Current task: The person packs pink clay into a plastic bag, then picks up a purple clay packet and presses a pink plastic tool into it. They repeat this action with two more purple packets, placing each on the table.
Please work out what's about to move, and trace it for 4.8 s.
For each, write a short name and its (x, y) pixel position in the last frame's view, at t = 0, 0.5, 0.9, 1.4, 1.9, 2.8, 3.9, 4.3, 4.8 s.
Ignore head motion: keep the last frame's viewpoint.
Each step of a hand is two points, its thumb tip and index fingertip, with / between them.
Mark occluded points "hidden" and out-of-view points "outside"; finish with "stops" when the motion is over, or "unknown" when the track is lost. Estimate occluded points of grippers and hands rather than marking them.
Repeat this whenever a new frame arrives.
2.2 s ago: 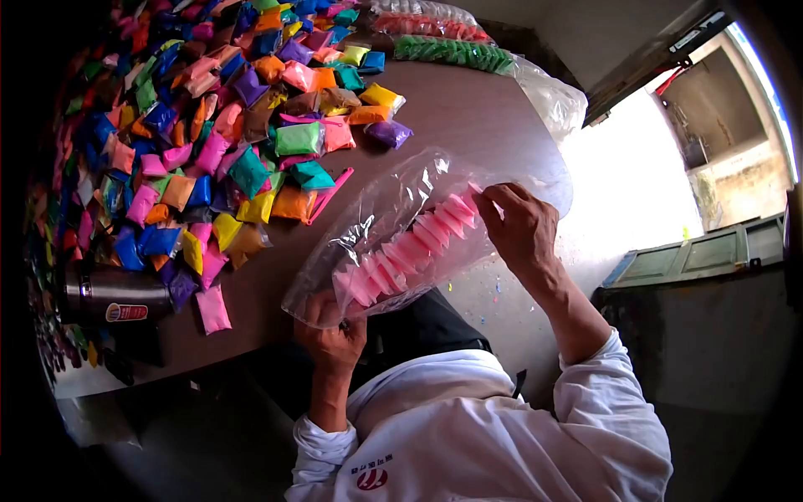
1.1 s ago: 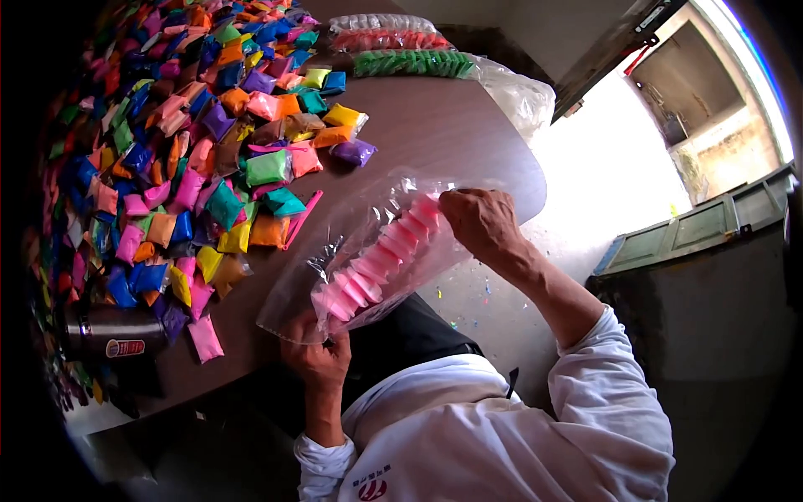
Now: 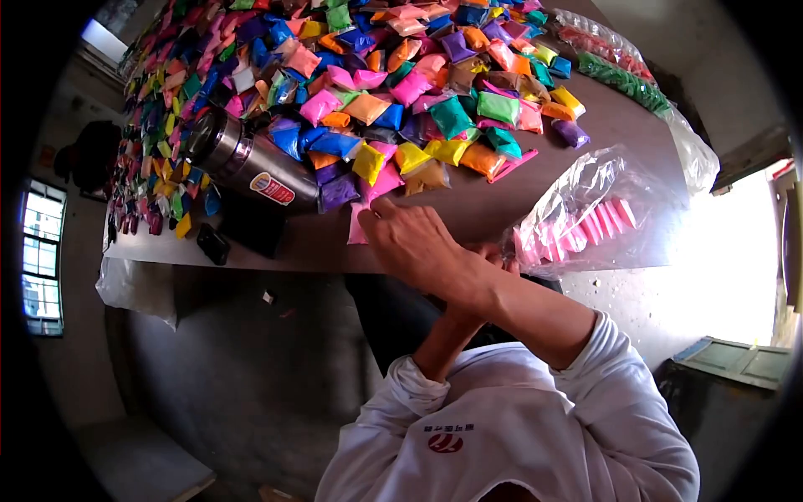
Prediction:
pink clay packet: (360, 223) (345, 242) (584, 309) (633, 218) (623, 210) (621, 204) hidden hidden hidden
left hand: (513, 265)/(504, 264) (508, 274)/(504, 275) (506, 260)/(506, 254) (523, 262)/(512, 250) (524, 265)/(506, 255) (523, 264)/(505, 253) (521, 261)/(512, 250) (514, 260)/(508, 248) (490, 232)/(486, 238)
right hand: (379, 239)/(374, 224) (352, 253)/(357, 239) (606, 320)/(600, 303) (627, 233)/(636, 232) (624, 224)/(630, 221) (607, 216)/(615, 218) (675, 232)/(681, 209) (627, 228)/(631, 188) (637, 219)/(626, 200)

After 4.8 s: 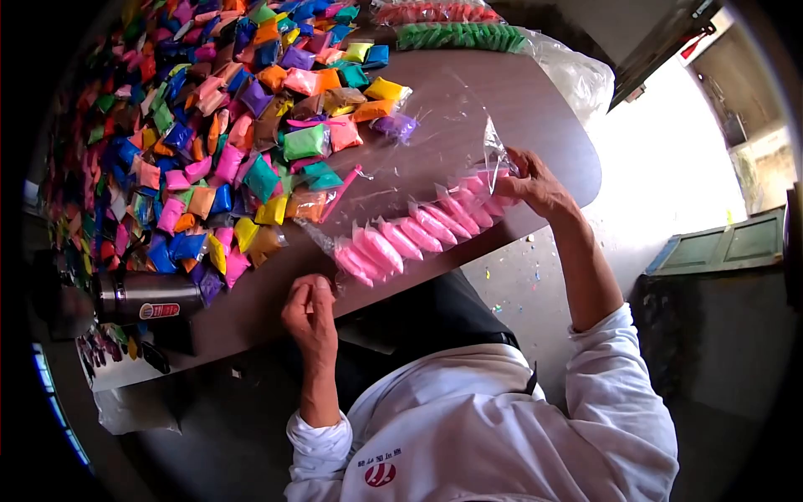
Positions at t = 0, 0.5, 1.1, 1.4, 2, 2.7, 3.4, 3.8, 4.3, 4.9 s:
left hand: (320, 281)/(326, 284) (329, 239)/(331, 253) (334, 243)/(333, 248) (334, 242)/(333, 248) (337, 244)/(337, 252) stops
right hand: (494, 190)/(483, 169) (496, 187)/(490, 151) (455, 181)/(445, 156) (458, 185)/(455, 179) (422, 211)/(415, 185) (363, 248)/(340, 209) (361, 248)/(354, 232) (470, 130)/(468, 133) (463, 188)/(472, 186) (391, 239)/(379, 211)

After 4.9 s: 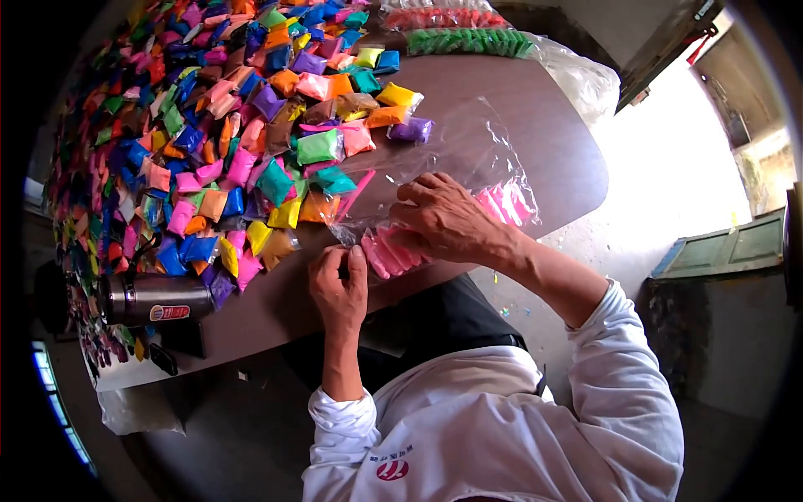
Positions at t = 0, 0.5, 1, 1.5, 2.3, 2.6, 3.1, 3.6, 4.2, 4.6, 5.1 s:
clear plastic bag of pink clay packets: (442, 220) (445, 221) (463, 214) (444, 222) (444, 228) (441, 236) (446, 246) (435, 252) (420, 244) (421, 242) (426, 237)
left hand: (357, 249)/(353, 256) (347, 254)/(346, 255) (410, 200)/(401, 203) (410, 218)/(396, 228) (408, 225)/(394, 239) (416, 231)/(399, 245) (421, 230)/(399, 244) (423, 242)/(402, 240) (347, 276)/(360, 266) (306, 242)/(340, 264) (346, 289)/(348, 297)
right hand: (405, 243)/(393, 216) (396, 234)/(403, 223) (406, 229)/(408, 220) (463, 208)/(471, 204) (416, 148)/(431, 140) (423, 175)/(443, 153) (451, 203)/(445, 202) (455, 269)/(452, 243) (447, 248)/(420, 236) (449, 247)/(417, 238) (457, 233)/(442, 217)

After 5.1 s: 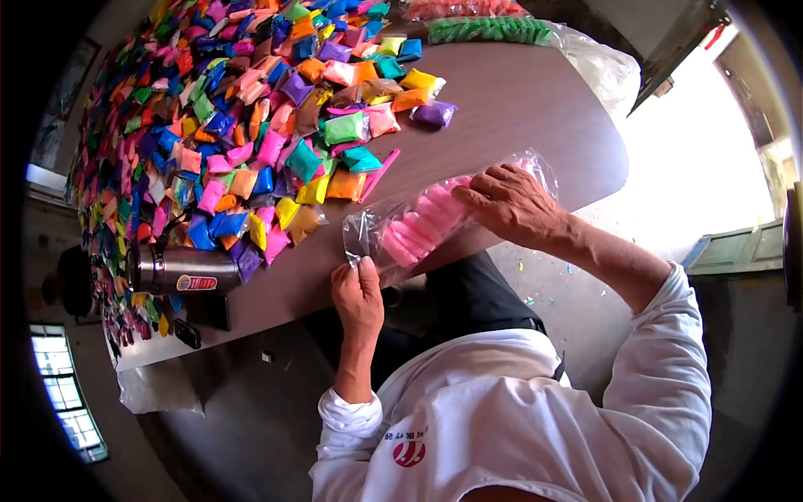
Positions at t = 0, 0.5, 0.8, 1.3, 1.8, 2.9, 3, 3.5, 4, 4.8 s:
clear plastic bag of pink clay packets: (447, 211) (459, 205) (460, 203) (459, 204) (456, 203) (456, 204) (459, 203) (453, 204) (455, 201) (521, 162)
right hand: (477, 208)/(462, 192) (541, 169)/(543, 175) (541, 162)/(541, 170) (538, 175)/(544, 174) (471, 220)/(459, 162) (496, 197)/(502, 123) (548, 151)/(552, 113) (487, 237)/(483, 166) (477, 221)/(456, 196) (528, 145)/(526, 145)

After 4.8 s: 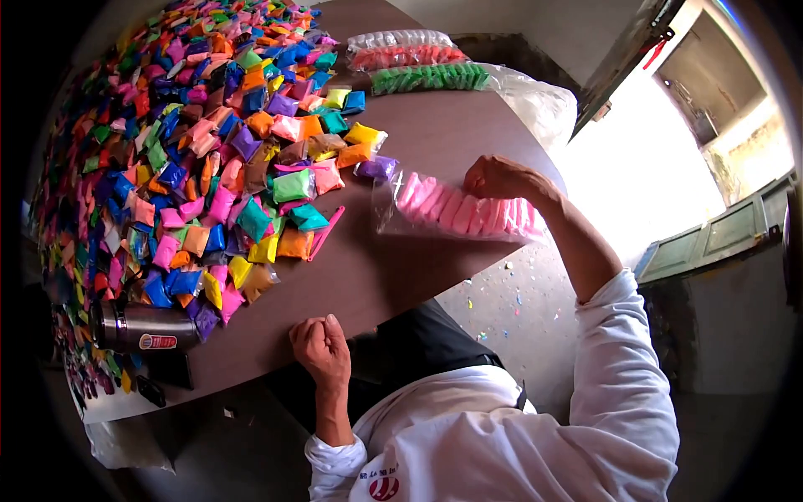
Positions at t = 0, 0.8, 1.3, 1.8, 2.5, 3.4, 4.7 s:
clear plastic bag of pink clay packets: (462, 210) (477, 212) (497, 207) (496, 202) (478, 203) (477, 206) (472, 135)
right hand: (468, 193)/(466, 193) (467, 236)/(465, 195) (441, 231)/(426, 171) (424, 223)/(428, 185) (542, 158)/(542, 153) (520, 176)/(516, 167) (466, 151)/(465, 129)

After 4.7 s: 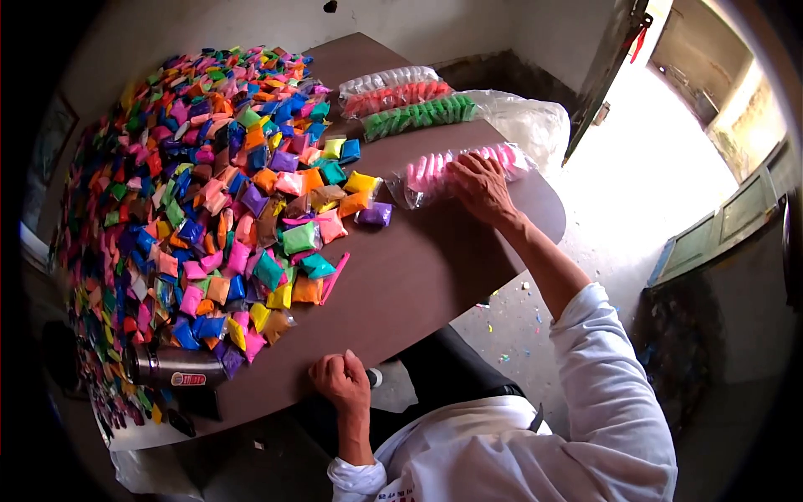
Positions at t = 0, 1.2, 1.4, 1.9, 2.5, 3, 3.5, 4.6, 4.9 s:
clear plastic bag of pink clay packets: (458, 172) (412, 118) (406, 110) (396, 98) stops
purple clay packet: (374, 215) (374, 215) (374, 215) (374, 215) (374, 215) (372, 219) (361, 318) (343, 351) (340, 350)
right hand: (457, 187)/(453, 166) (409, 126)/(406, 114) (402, 117)/(399, 106) (389, 103)/(386, 92) (395, 96)/(393, 81) (373, 212)/(381, 206) (358, 325)/(361, 308) (334, 353)/(336, 355) (335, 350)/(342, 355)

